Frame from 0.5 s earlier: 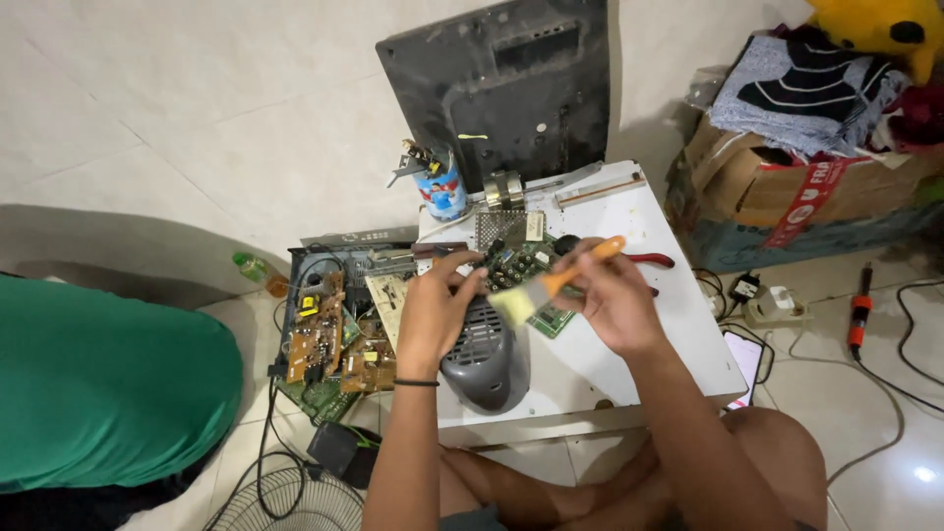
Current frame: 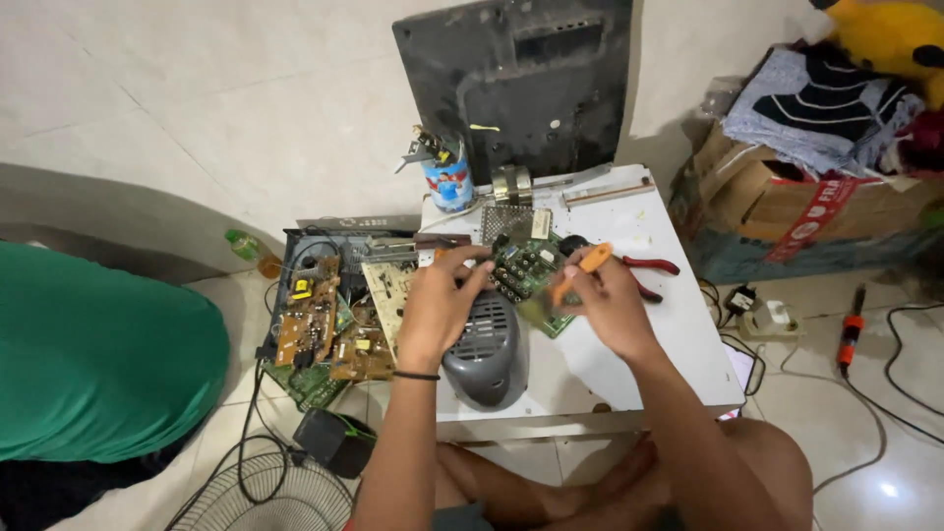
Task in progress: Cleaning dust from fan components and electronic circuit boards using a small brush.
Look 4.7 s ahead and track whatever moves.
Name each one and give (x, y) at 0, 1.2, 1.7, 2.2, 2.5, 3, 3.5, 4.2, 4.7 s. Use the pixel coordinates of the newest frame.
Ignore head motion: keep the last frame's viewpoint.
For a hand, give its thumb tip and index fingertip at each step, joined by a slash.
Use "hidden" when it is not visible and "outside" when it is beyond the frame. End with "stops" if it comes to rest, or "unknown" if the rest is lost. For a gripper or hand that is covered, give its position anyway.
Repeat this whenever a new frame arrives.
small orange-handled brush: (566, 283) (568, 297) (608, 292) (599, 299) (602, 322) (548, 315) (565, 411) (588, 428) (643, 425)
gray plastic fan motor cover: (484, 351) (484, 351) (484, 351) (484, 351) (484, 351) (484, 351) (484, 351) (484, 351) (467, 323)
left hand: (489, 267)/(489, 256) (485, 261)/(492, 254) (491, 260)/(497, 253) (493, 260)/(499, 253) (484, 268)/(489, 254) (480, 263)/(484, 249) (472, 260)/(477, 248) (429, 275)/(421, 243) (437, 354)/(419, 318)
right hand: (571, 268)/(568, 265) (600, 278)/(591, 269) (598, 287)/(596, 277) (592, 306)/(594, 295) (663, 296)/(643, 288) (567, 351)/(563, 351) (573, 432)/(548, 418) (609, 441)/(593, 423) (685, 444)/(657, 435)

